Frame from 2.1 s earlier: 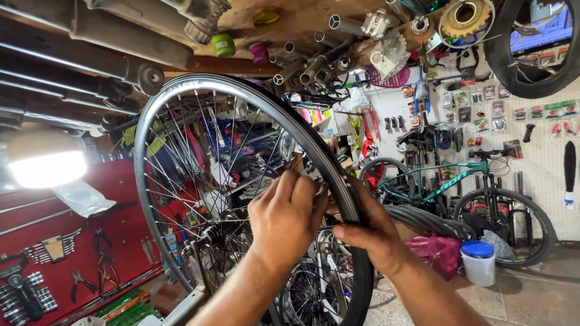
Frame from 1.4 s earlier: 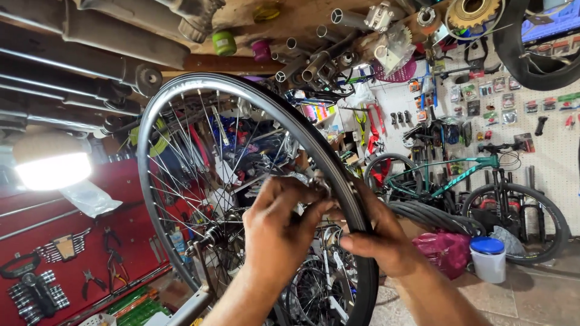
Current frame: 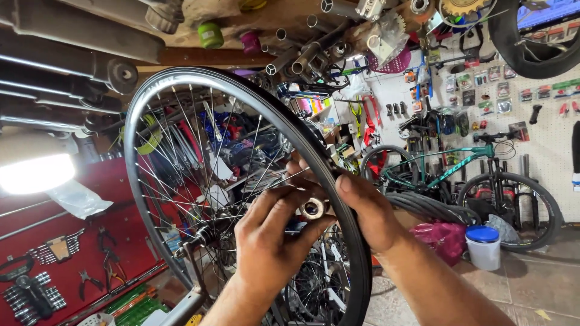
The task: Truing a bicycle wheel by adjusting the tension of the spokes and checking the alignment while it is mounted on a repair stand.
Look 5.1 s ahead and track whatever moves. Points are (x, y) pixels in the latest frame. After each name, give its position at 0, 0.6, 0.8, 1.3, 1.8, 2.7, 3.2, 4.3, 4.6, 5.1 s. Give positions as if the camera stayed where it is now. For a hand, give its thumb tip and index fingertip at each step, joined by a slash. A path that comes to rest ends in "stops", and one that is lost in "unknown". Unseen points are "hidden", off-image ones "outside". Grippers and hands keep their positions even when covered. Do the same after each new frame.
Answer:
black spoked bicycle wheel: (243, 213) (245, 213) (249, 213) (243, 215) (238, 214) (229, 211) (240, 208) (241, 204) (237, 203) (230, 203)
round metal spoke wrench: (313, 208) (318, 203) (311, 200) (312, 197) (312, 195) (300, 205) (296, 176) (303, 175) (299, 180) (290, 188)
left hand: (334, 217)/(313, 190) (333, 212)/(312, 192) (338, 216)/(308, 191) (312, 202)/(308, 194) (311, 203)/(309, 199) (310, 224)/(299, 213) (314, 190)/(296, 160) (308, 199)/(306, 187) (314, 195)/(288, 163) (299, 206)/(291, 195)
right hand: (339, 183)/(300, 161) (341, 180)/(307, 168) (350, 222)/(319, 178) (335, 230)/(333, 179) (335, 228)/(331, 193) (315, 207)/(285, 155) (331, 225)/(310, 184) (327, 224)/(310, 168) (329, 235)/(306, 164) (309, 196)/(278, 149)

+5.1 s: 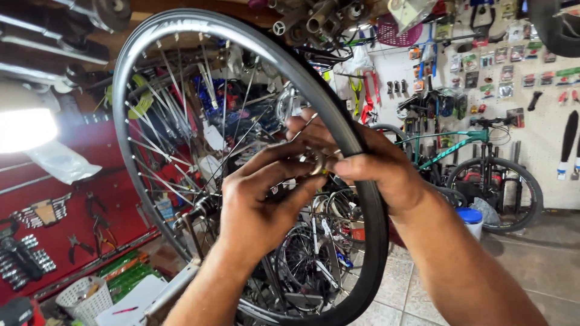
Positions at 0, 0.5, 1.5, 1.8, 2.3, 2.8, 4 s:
black spoked bicycle wheel: (246, 174) (255, 171) (260, 167) (256, 172) (275, 226) (322, 236) (319, 252)
round metal spoke wrench: (314, 161) (320, 138) (331, 143) (326, 150) (317, 150) hidden outside
left hand: (323, 182)/(314, 169) (338, 154)/(319, 126) (336, 165)/(337, 155) (349, 165)/(320, 136) (296, 173)/(294, 166) (224, 309)/(216, 301) outside
right hand: (339, 171)/(302, 116) (352, 187)/(331, 157) (359, 192)/(339, 134) (355, 203)/(330, 129) (346, 174)/(336, 137) (400, 209)/(365, 181) (386, 271)/(389, 287)

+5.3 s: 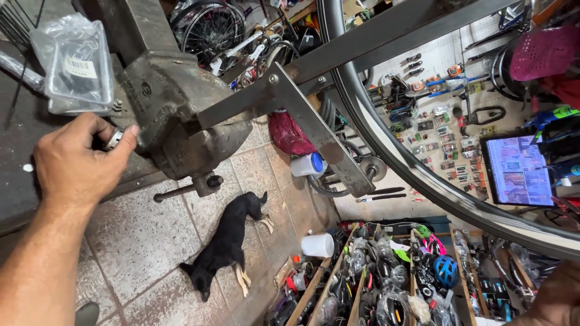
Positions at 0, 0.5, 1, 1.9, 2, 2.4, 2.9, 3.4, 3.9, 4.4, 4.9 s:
black spoked bicycle wheel: (462, 109) (465, 106) (478, 94) outside outside outside outside outside outside outside outside
round metal spoke wrench: (114, 139) (117, 136) (83, 134) outside outside outside outside outside outside outside outside
left hand: (132, 129)/(106, 141) (133, 127)/(108, 138) (106, 129)/(94, 140) outside outside outside outside outside outside outside outside
right hand: outside/(576, 286) (519, 239)/(520, 217) (494, 238)/(507, 224) outside outside outside outside outside outside outside outside

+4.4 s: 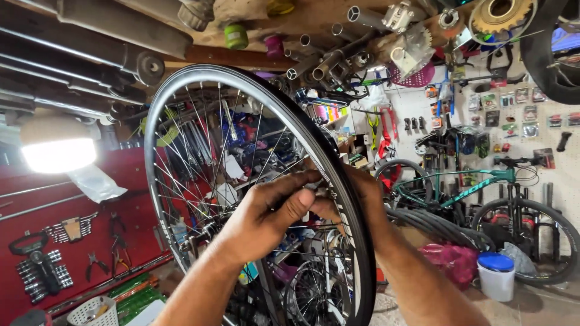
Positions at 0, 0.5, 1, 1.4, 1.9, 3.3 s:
black spoked bicycle wheel: (256, 208) (248, 209) (244, 208) (244, 205) (240, 207) (250, 209)
round metal spoke wrench: (314, 188) (309, 187) (290, 176) (308, 186) (306, 194) (330, 214)
left hand: (313, 197)/(331, 186) (311, 176)/(319, 185) (305, 187)/(285, 148) (319, 205)/(310, 171) (320, 202)/(322, 186) (323, 204)/(327, 224)
right hand: (309, 201)/(312, 171) (347, 208)/(310, 194) (336, 243)/(316, 193) (337, 242)/(324, 202) (333, 240)/(326, 178) (327, 222)/(334, 212)

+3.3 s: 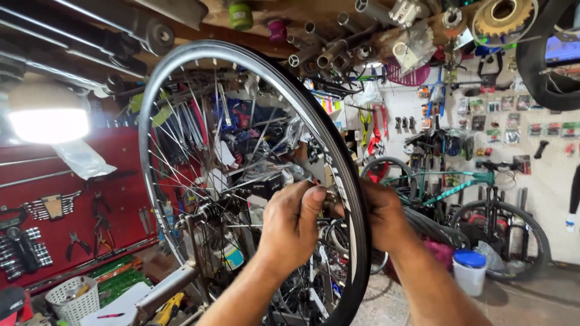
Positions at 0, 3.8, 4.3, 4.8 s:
black spoked bicycle wheel: (250, 192) hidden (354, 211) (318, 243)
round metal spoke wrench: (328, 199) outside stops
left hand: (323, 189)/(324, 209) outside stops

